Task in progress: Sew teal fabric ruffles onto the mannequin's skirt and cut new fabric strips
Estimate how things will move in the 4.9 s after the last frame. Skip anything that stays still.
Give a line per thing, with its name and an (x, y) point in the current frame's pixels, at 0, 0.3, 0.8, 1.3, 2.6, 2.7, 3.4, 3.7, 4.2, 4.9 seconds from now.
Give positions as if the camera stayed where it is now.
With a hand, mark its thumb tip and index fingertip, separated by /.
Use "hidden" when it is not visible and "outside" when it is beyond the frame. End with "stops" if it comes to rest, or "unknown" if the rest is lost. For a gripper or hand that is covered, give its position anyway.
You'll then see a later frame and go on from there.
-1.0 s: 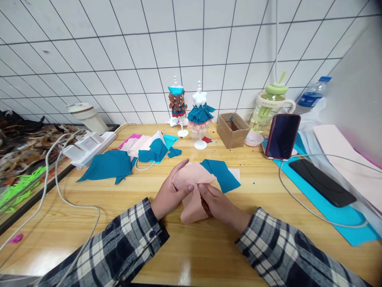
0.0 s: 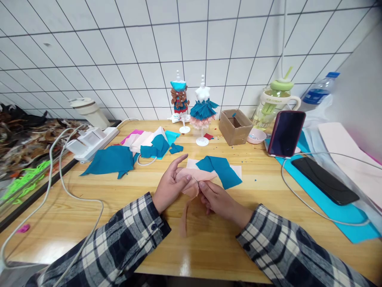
peach-pink fabric strip: (193, 182) (194, 181) (196, 194) (199, 192) (198, 197) (198, 197) (198, 197) (200, 191) (199, 189) (198, 185)
black thread snips: (199, 184) (199, 184) (200, 184) (200, 182) (200, 185) (200, 185) (201, 186) (203, 177) stops
right hand: (199, 181)/(201, 196) (198, 182)/(200, 196) (199, 181)/(199, 194) (201, 181)/(202, 191) (200, 183)/(204, 187) (200, 183)/(204, 187) (201, 183)/(205, 188) (205, 174)/(209, 183) (208, 174)/(205, 184) (207, 176)/(206, 185)

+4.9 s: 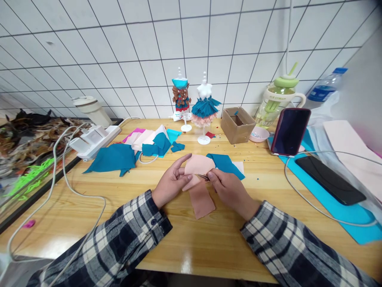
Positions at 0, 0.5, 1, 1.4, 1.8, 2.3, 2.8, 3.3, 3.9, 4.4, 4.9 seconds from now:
peach-pink fabric strip: (200, 183) (200, 185) (200, 186) (202, 189) (203, 190) (201, 190) (202, 191) (204, 196) (204, 195) (202, 194) (220, 158)
black thread snips: (204, 177) (205, 178) (205, 181) (205, 183) (206, 185) (205, 186) (204, 182) (204, 187) (204, 186) (213, 178) (233, 162)
left hand: (196, 176)/(191, 154) (196, 179)/(199, 160) (199, 184)/(198, 159) (201, 187)/(202, 161) (202, 189)/(202, 162) (203, 190)/(202, 163) (201, 189)/(200, 161) (207, 193)/(206, 165) (206, 194)/(207, 166) (199, 184)/(202, 171) (151, 148)/(147, 146)
right hand: (208, 174)/(207, 183) (207, 175)/(205, 181) (207, 177)/(209, 184) (205, 178)/(205, 185) (205, 179)/(205, 185) (206, 180)/(206, 188) (206, 178)/(207, 189) (204, 182)/(206, 192) (205, 183)/(204, 190) (203, 184)/(204, 173) (225, 158)/(223, 160)

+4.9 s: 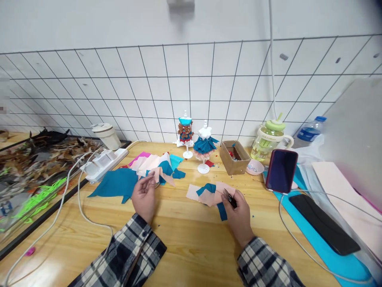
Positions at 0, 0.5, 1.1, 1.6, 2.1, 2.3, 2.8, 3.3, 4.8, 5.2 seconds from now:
peach-pink fabric strip: (218, 194) (230, 185) (222, 214) (217, 224) (194, 237) (203, 224) (184, 225) (185, 248) stops
peach-pink fabric offcut: (164, 171) (161, 183) stops
black thread snips: (230, 199) (238, 204) (223, 211) (225, 240) (234, 245) (240, 244) (243, 209) (246, 204) stops
long teal fabric strip: (213, 193) (213, 193) (213, 193) (218, 197) (215, 207) (215, 207) (215, 207) (216, 210) (208, 216) (203, 216)
left hand: (156, 181)/(153, 177) (169, 191)/(171, 180) (200, 212)/(203, 196) (200, 212)/(201, 188) (195, 227)/(202, 217) (200, 244)/(207, 243) (181, 224)/(192, 220) (198, 223)/(201, 209) (195, 224)/(203, 212) (189, 216)/(187, 209)
right hand: (222, 195)/(221, 195) (229, 196)/(227, 201) (222, 210)/(223, 200) (222, 237)/(217, 219) (239, 241)/(229, 222) (242, 236)/(236, 224) (247, 216)/(247, 201) (224, 227)/(224, 220) (227, 225)/(217, 215) (228, 226)/(219, 216)

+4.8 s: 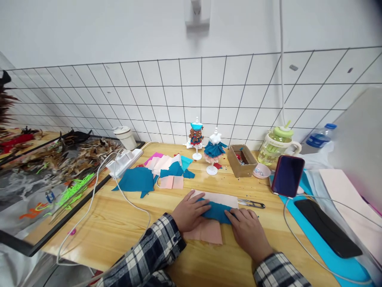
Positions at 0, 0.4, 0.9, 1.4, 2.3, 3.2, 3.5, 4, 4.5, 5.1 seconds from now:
long teal fabric strip: (217, 211) (212, 211) (211, 211) (213, 214) (216, 218) (209, 217) (210, 217) (211, 215) (242, 222) (273, 230)
left hand: (205, 218)/(212, 208) (200, 211)/(197, 205) (194, 206)/(193, 205) (196, 215)/(202, 209) (196, 209)/(202, 202) (196, 212)/(200, 205) (195, 210)/(198, 203) (195, 212)/(199, 204) (195, 212)/(200, 202) (198, 239)/(197, 232)
right hand: (234, 221)/(225, 212) (234, 222)/(226, 213) (230, 220)/(224, 203) (232, 219)/(226, 207) (238, 221)/(241, 218) (227, 231)/(224, 209) (228, 230)/(225, 207) (228, 232)/(222, 211) (261, 244)/(254, 226) (208, 251)/(201, 235)

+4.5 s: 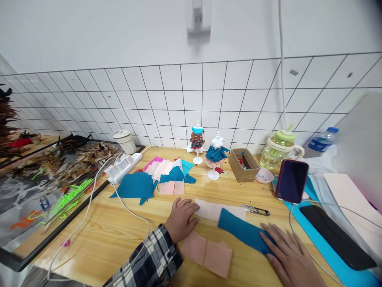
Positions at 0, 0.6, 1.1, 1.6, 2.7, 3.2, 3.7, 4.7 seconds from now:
peach-pink fabric strip: (206, 253) (205, 250) (270, 214) (286, 223) stops
peach-pink fabric offcut: (172, 188) (172, 188) (172, 188) (172, 188) (172, 188) (172, 188) (197, 201) (172, 193)
long teal fabric strip: (248, 233) (287, 245) stops
pale pink fabric strip: (217, 211) (217, 211) (217, 211) (217, 211) (217, 228) (219, 228) (219, 228) (224, 231)
thin white tape roll: (164, 187) (164, 187) (164, 187) (160, 187) (153, 178) (174, 195) (186, 197) (173, 198)
left hand: (197, 220)/(201, 209) (201, 250)/(199, 242) (160, 194)/(161, 190) (160, 192)/(162, 192) (164, 184)/(161, 171) (178, 200)/(178, 198) (193, 208)/(195, 207) (179, 207)/(181, 202)
right hand: (268, 255)/(259, 236) (211, 264)/(203, 245) (274, 236)/(271, 219) (237, 260)/(227, 256) (218, 242)/(214, 230) (222, 243)/(218, 234) (223, 233)/(218, 223) (221, 244)/(216, 230)

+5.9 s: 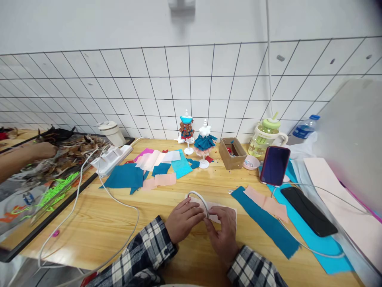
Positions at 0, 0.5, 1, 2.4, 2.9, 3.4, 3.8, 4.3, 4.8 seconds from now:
thin white tape roll: (198, 205) (206, 199) (204, 200) (199, 208) (193, 210) (192, 209) (190, 210) (195, 205) (197, 206)
left hand: (199, 218)/(207, 216) (170, 190)/(170, 183) (190, 215)/(191, 213) (197, 218)/(203, 219) (197, 224)/(199, 226) (195, 221)/(196, 226) (198, 223)/(198, 223) (196, 220)/(202, 217) (198, 222)/(202, 219)
right hand: (208, 217)/(209, 214) (216, 210)/(220, 207) (213, 214)/(217, 215) (205, 222)/(203, 213) (202, 222)/(201, 216) (204, 222)/(200, 221) (204, 221)/(199, 220) (204, 222)/(201, 209) (202, 222)/(203, 209)

